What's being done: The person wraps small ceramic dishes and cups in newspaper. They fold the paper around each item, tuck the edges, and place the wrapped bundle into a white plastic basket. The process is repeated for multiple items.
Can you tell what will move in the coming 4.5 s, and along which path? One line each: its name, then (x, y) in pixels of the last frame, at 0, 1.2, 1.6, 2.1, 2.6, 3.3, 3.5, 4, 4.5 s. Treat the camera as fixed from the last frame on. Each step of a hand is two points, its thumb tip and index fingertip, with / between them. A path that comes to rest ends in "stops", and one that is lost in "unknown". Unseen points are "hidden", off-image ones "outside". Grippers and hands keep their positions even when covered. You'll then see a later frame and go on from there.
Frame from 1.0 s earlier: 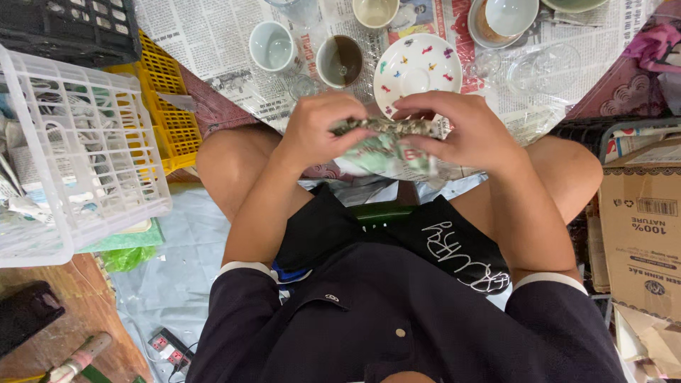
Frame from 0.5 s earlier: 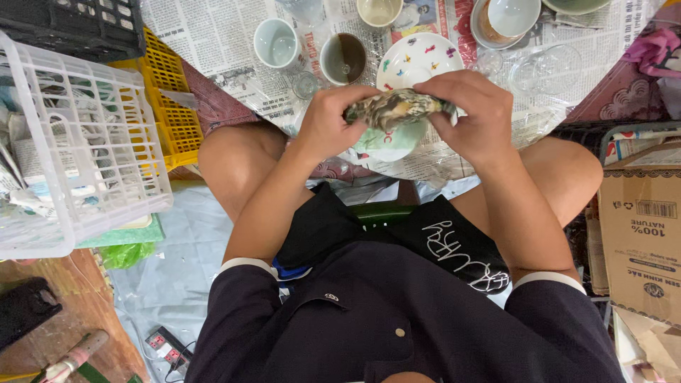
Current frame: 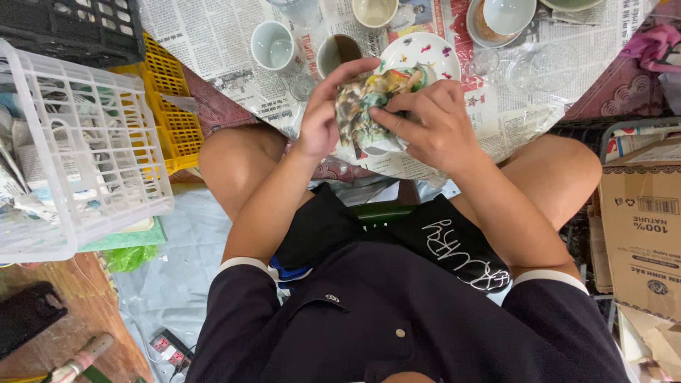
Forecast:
dish wrapped in colorful newspaper: (381, 104) (387, 119) (388, 119) (390, 118) (388, 108) (380, 104) (374, 105) outside outside
left hand: (343, 103)/(371, 62) (380, 120)/(376, 100) (356, 109)/(376, 94) (361, 120)/(368, 107) (360, 134)/(380, 89) (362, 100)/(362, 91) (354, 100)/(354, 91) outside (44, 272)/(12, 263)
right hand: (405, 131)/(373, 113) (396, 127)/(397, 101) (406, 110)/(404, 94) (418, 104)/(399, 90) (400, 112)/(397, 86) (397, 109)/(399, 94) (393, 105)/(391, 94) (324, 190)/(303, 154) (338, 226)/(319, 204)

